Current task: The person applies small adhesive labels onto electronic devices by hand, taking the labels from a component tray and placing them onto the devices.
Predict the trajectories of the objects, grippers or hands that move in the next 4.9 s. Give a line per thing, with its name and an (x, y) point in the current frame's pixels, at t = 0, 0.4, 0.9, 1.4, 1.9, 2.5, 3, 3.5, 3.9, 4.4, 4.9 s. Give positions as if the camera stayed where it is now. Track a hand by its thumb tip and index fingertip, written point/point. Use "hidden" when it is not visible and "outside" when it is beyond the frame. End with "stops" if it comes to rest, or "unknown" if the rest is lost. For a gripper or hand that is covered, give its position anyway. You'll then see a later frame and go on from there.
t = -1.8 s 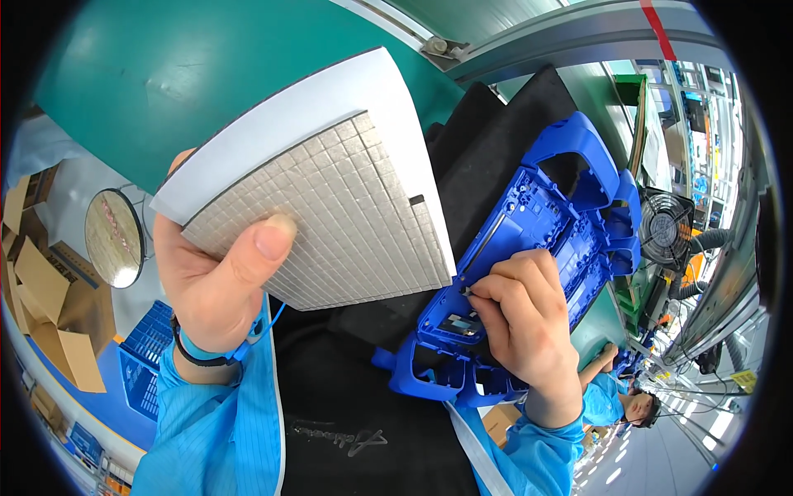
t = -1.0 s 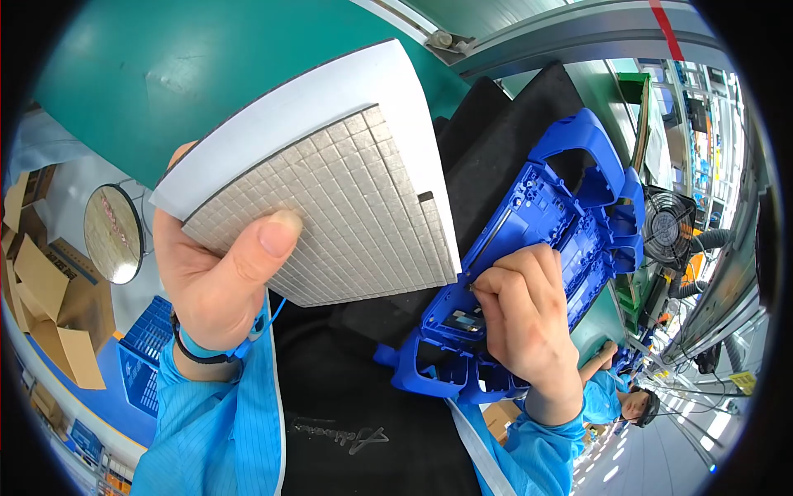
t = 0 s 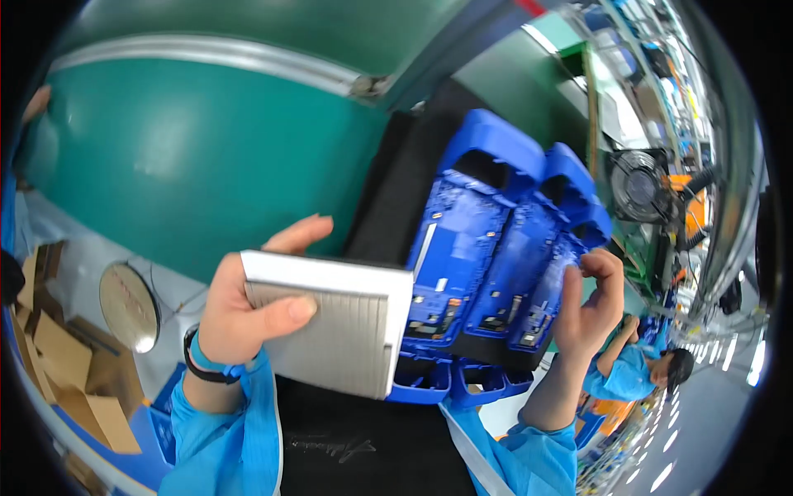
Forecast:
sheets of silver adhesive pads: (330, 322) (387, 362) (560, 367) (546, 342) (561, 353) (534, 244) (501, 263) (478, 276) (518, 317) (364, 195) (331, 208)
black foam tray with three blue housings: (508, 248) (498, 244) (594, 311) (591, 316) (587, 314) (598, 301) stops
left hand: (309, 312)/(320, 243) (368, 362)/(372, 247) (577, 354)/(575, 332) (565, 330)/(562, 330) (578, 344)/(576, 342) (532, 223)/(534, 200) (493, 307)/(501, 239) (480, 310)/(489, 262) (494, 326)/(522, 296) (367, 243)/(329, 170) (343, 262)/(309, 194)
right hand: (563, 270)/(577, 261) (565, 298)/(566, 282) (603, 353)/(605, 343) (575, 343)/(577, 343) (525, 355)/(522, 339) (591, 347)/(589, 346) (559, 265)/(547, 253) (553, 285)/(567, 281) (551, 286)/(563, 286) (491, 293)/(496, 291) (481, 245)/(482, 244)

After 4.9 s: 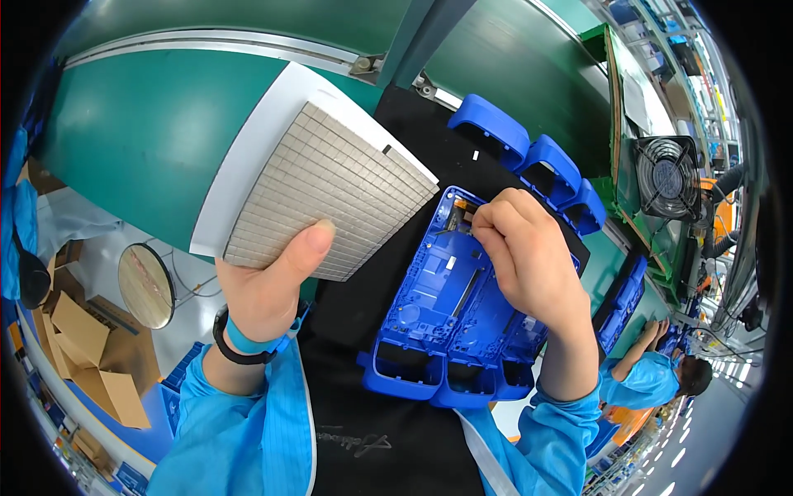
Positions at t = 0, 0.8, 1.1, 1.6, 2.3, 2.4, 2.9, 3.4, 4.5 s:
sheets of silver adhesive pads: (310, 180) (314, 180) (313, 181) (309, 187) (326, 189) (326, 189) (381, 216) (426, 259) (340, 198)
left hand: (319, 236)/(290, 166) (328, 243)/(300, 172) (325, 241)/(298, 170) (322, 250)/(295, 180) (340, 252)/(320, 190) (339, 253)/(319, 190) (384, 287)/(377, 213) (434, 306)/(425, 253) (348, 262)/(304, 180)
right hand: (487, 230)/(488, 228) (482, 228)/(485, 226) (483, 230)/(488, 225) (496, 251)/(501, 248) (491, 256)/(495, 249) (490, 257)/(494, 249) (530, 249)/(539, 241) (514, 260)/(530, 251) (535, 267)/(536, 261)

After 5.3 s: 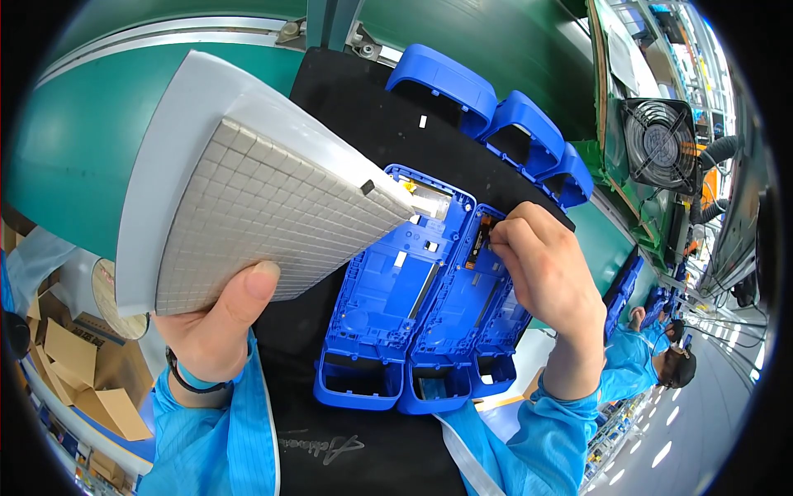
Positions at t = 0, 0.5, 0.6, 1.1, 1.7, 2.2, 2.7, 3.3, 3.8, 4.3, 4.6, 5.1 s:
sheets of silver adhesive pads: (248, 198) (243, 200) (233, 201) (253, 196) (344, 229) (419, 284) (484, 341) (238, 197) (293, 313) (544, 315) (537, 330) (535, 344)
left hand: (262, 282)/(196, 179) (249, 286)/(201, 197) (237, 285)/(196, 200) (260, 289)/(209, 199) (347, 336)/(331, 239) (421, 332)/(413, 269) (427, 348)/(449, 324) (216, 255)/(188, 185) (277, 356)/(254, 273) (531, 333)/(538, 304) (527, 352)/(526, 321) (522, 361)/(517, 337)
right hand: (504, 248)/(506, 239) (514, 261)/(520, 256) (514, 268)/(522, 260) (506, 268)/(514, 262) (537, 263)/(552, 257) (518, 287)/(539, 280) (523, 292)/(535, 289) (551, 267)/(556, 265) (561, 257)/(565, 253) (558, 263)/(562, 260) (545, 261)/(552, 257) (540, 263)/(546, 256)

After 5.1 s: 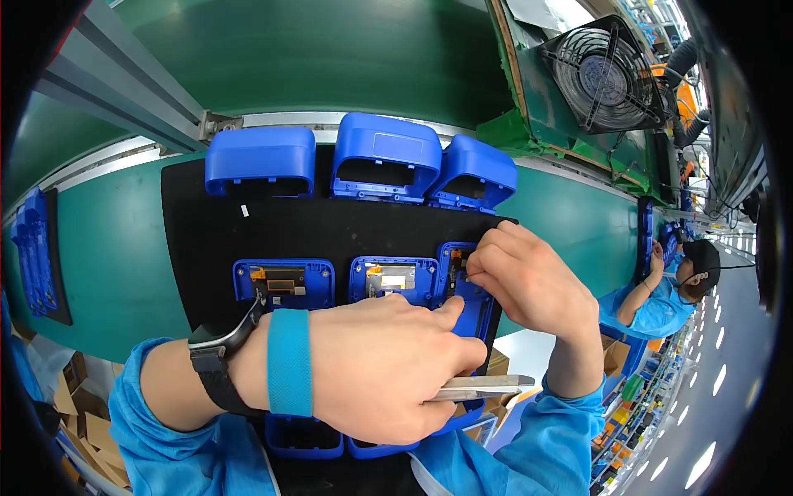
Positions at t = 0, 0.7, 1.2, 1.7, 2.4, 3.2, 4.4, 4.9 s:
sheets of silver adhesive pads: (465, 388) (472, 387) (472, 385) (443, 428) (131, 358) (171, 375) (185, 384) (184, 391)
left hand: (446, 411)/(444, 382) (446, 408)/(447, 383) (446, 406)/(443, 382) (399, 442)/(412, 408) (108, 363)/(122, 336) (143, 387)/(157, 313) (160, 398)/(168, 333) (161, 404)/(167, 336)
right hand: (482, 278)/(484, 271) (478, 276)/(481, 267) (481, 276)/(485, 266) (488, 293)/(495, 286) (488, 292)/(494, 284) (516, 279)/(530, 263) (500, 285)/(505, 275) (481, 287)/(487, 284)

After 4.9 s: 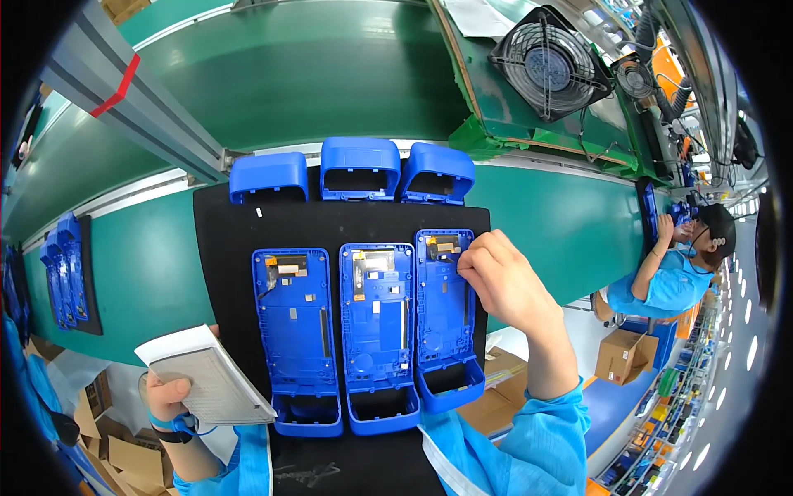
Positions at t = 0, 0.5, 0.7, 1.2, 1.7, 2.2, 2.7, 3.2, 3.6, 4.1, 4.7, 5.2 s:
sheets of silver adhesive pads: (206, 378) (208, 379) (208, 379) (208, 380) (211, 398) (294, 404) (505, 267) (392, 286) (304, 296) (260, 308) (189, 324) (174, 324)
black foam tray with three blue housings: (368, 326) (368, 326) (368, 326) (368, 326) (368, 326) (480, 318) (541, 285) (580, 245) (571, 251) stops
small silver adhesive pad: hidden hidden hidden hidden hidden hidden hidden hidden hidden (355, 283) (333, 286) (301, 279)
left hand: (184, 386)/(193, 332) (186, 387)/(194, 331) (185, 387)/(194, 332) (187, 387)/(198, 332) (189, 401)/(200, 341) (262, 419)/(301, 329) (506, 258)/(515, 245) (387, 307)/(401, 251) (297, 341)/(298, 276) (279, 350)/(266, 291) (214, 338)/(187, 305) (196, 352)/(167, 321)
right hand: (466, 274)/(468, 269) (474, 279)/(473, 273) (477, 272)/(477, 267) (474, 273)/(473, 267) (482, 309)/(488, 309) (567, 332)/(569, 314) (562, 345)/(559, 340) (613, 302)/(608, 300) (437, 290)/(434, 279) (360, 287)/(357, 282) (336, 285)/(332, 279) (303, 276)/(300, 273)

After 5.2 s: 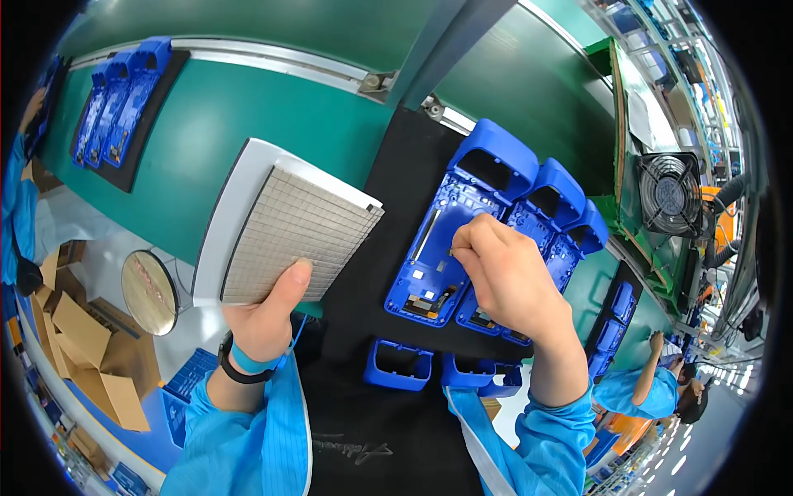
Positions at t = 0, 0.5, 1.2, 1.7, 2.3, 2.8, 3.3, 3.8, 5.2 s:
sheets of silver adhesive pads: (285, 229) (290, 239) (290, 236) (290, 236) (296, 237) (304, 242) (396, 287) (431, 308) (360, 253)
small silver adhesive pad: (451, 252) (447, 264) (431, 275) (430, 275) (433, 274) (433, 274) hidden hidden hidden
left hand: (299, 275)/(275, 221) (309, 285)/(293, 237) (312, 285)/(300, 243) (311, 286)/(302, 246) (318, 288)/(312, 254) (325, 296)/(324, 265) (401, 330)/(401, 274) (424, 328)/(439, 285) (364, 302)/(364, 251)
right hand: (468, 252)/(470, 249) (461, 260)/(460, 259) (444, 275)/(441, 272) (441, 276)/(441, 271) (455, 294)/(453, 289) (453, 292)/(451, 288) (479, 288)/(492, 276) (493, 277)/(503, 271) (497, 294)/(498, 289)

